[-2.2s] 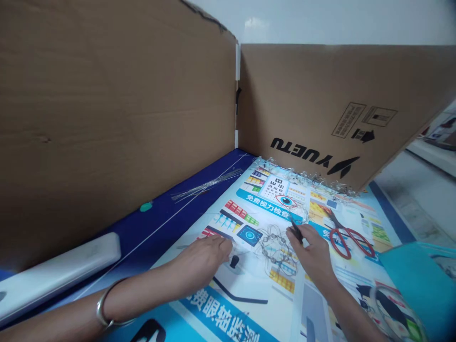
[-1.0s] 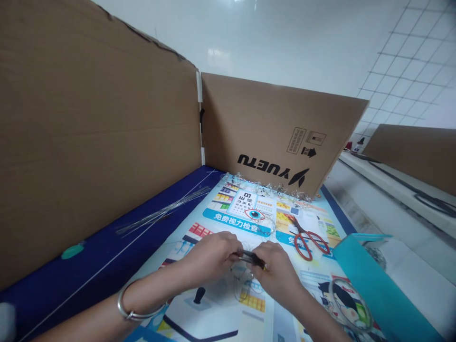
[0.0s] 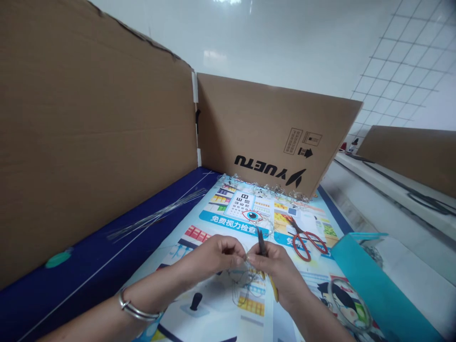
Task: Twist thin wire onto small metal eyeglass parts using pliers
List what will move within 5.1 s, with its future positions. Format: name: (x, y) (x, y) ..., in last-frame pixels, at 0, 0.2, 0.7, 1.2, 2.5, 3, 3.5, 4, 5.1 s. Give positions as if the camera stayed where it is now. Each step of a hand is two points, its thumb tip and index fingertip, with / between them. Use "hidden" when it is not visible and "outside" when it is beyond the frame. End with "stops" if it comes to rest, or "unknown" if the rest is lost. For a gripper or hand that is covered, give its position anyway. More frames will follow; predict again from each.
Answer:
yellow-handled pliers: (263, 251) (261, 251) (261, 251) (262, 252) (263, 251) (262, 254) (258, 258) (260, 263) (251, 269)
metal eyeglass part with thin wire: (247, 266) (245, 268) (244, 266) (244, 266) (243, 266) (246, 266) (243, 270) (240, 256) (241, 256)
left hand: (245, 261)/(244, 261) (244, 264)/(241, 265) (248, 257)/(241, 260) (249, 256)/(242, 260) (246, 251)/(240, 253) (247, 247)/(243, 261) (247, 257)/(247, 263) (234, 245)/(237, 248) (232, 253)/(240, 255)
right hand: (250, 257)/(252, 257) (248, 262)/(249, 261) (248, 256)/(250, 257) (248, 255)/(251, 256) (250, 252)/(251, 255) (252, 252)/(253, 256) (245, 262)/(246, 260) (260, 251)/(247, 272) (247, 267)/(244, 293)

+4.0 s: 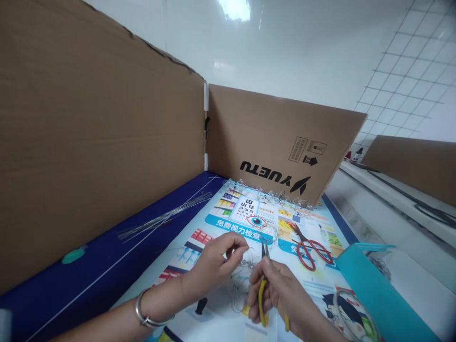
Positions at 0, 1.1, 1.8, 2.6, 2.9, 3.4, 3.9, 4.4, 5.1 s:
yellow-handled pliers: (267, 268) (258, 274) (258, 274) (255, 274) (254, 277) (255, 284) (256, 276) (256, 275) (254, 283)
metal eyeglass part with thin wire: (247, 260) (249, 261) (248, 260) (246, 264) (245, 265) (242, 271) (244, 266) (245, 265) (243, 269)
left hand: (243, 249)/(245, 252) (240, 257)/(248, 259) (240, 259)/(247, 260) (239, 255)/(251, 254) (239, 255)/(244, 262) (239, 261)/(241, 269) (241, 249)/(242, 257) (242, 255)/(243, 261) (233, 255)/(238, 264)
right hand: (268, 256)/(254, 277) (255, 271)/(251, 298) (254, 271)/(251, 297) (250, 276)/(253, 300) (249, 280)/(255, 304) (250, 291)/(258, 296) (252, 280)/(259, 299) (252, 276)/(259, 301) (250, 288)/(257, 304)

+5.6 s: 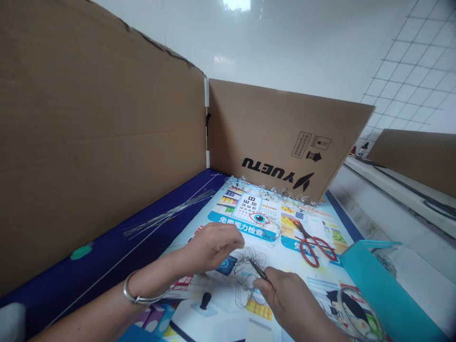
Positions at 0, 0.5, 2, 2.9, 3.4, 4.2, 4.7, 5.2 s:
yellow-handled pliers: (263, 276) (272, 262) (271, 263) (273, 260) (274, 259) (269, 265) stops
metal eyeglass part with thin wire: (248, 263) (255, 262) (258, 260) (258, 263) (257, 263) (255, 268) stops
left hand: (237, 243)/(240, 250) (253, 247)/(252, 258) (256, 250)/(259, 256) (255, 253)/(256, 262) (253, 257)/(255, 265) (252, 261)/(250, 270) stops
right hand: (258, 278)/(265, 291) (264, 265)/(273, 267) (266, 264)/(272, 279) (268, 263)/(275, 277) (270, 262)/(275, 276) (265, 266)/(273, 281) (263, 268)/(269, 281) (262, 269)/(270, 284)

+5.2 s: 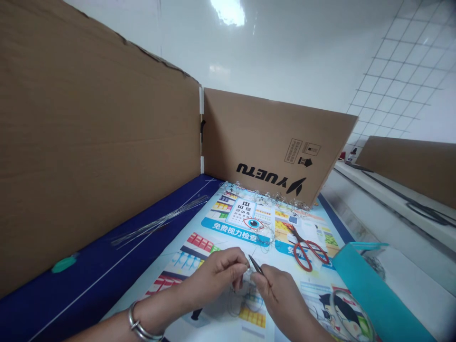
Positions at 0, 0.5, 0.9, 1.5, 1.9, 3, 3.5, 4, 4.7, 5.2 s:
yellow-handled pliers: (259, 270) (261, 268) (267, 268) (268, 275) (268, 276) (270, 271) (271, 274) (278, 263) (273, 266) (266, 274)
left hand: (246, 266)/(245, 275) (247, 260)/(248, 271) (238, 252)/(240, 258) (244, 271)/(246, 272) (244, 280)/(245, 282) (250, 266)/(245, 271) (252, 265)/(247, 272) (248, 259)/(245, 265) (245, 256)/(243, 263) (251, 268)/(249, 275)
right hand: (255, 272)/(262, 288) (255, 270)/(261, 286) (257, 269)/(265, 279) (261, 276)/(260, 283) (257, 285)/(255, 291) (252, 276)/(254, 281) (252, 274)/(251, 279) (271, 254)/(262, 262) (263, 262)/(264, 269) (251, 276)/(254, 279)

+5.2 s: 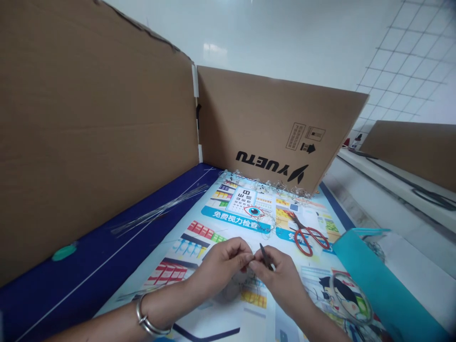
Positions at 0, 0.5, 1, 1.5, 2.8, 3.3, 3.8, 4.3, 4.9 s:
yellow-handled pliers: (267, 260) (270, 257) (276, 259) (266, 264) (261, 261) (260, 262) (260, 263) (260, 265) (261, 272)
left hand: (252, 255)/(250, 262) (251, 259)/(251, 264) (251, 263)/(249, 269) (253, 257)/(247, 267) (245, 240)/(241, 251) (246, 242)/(242, 255) (248, 242)/(241, 255) (246, 242)/(242, 253) (244, 251)/(244, 259)
right hand: (252, 262)/(255, 265) (256, 260)/(259, 265) (258, 259)/(262, 265) (251, 268)/(254, 273) (264, 255)/(268, 256) (264, 255)/(266, 253) (262, 255)/(268, 256) (265, 258)/(267, 265) (262, 275)/(265, 282)

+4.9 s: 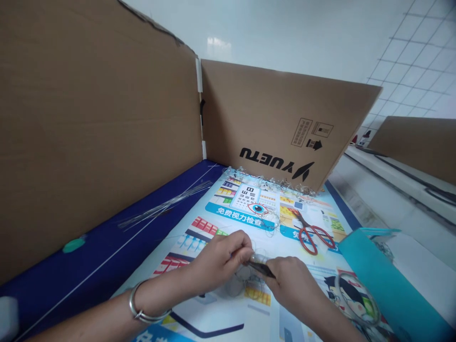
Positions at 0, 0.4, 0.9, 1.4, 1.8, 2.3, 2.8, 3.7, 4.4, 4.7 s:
yellow-handled pliers: (266, 270) (265, 273) (266, 266) (263, 262) (262, 261) (258, 264) stops
left hand: (249, 249)/(249, 257) (252, 256)/(252, 263) (250, 245)/(250, 254) (249, 241)/(243, 250) (251, 246)/(245, 255) (250, 247)/(244, 256) (249, 249)/(244, 257) (248, 252)/(244, 258) (247, 248)/(243, 257) (248, 245)/(243, 254)
right hand: (267, 273)/(270, 280) (269, 277)/(274, 285) (267, 267)/(272, 274) (268, 255)/(270, 255) (268, 254)/(269, 253) (263, 258)/(266, 253) (266, 256)/(268, 252) (262, 257)/(266, 254) (262, 257)/(266, 260) (263, 258)/(268, 263)

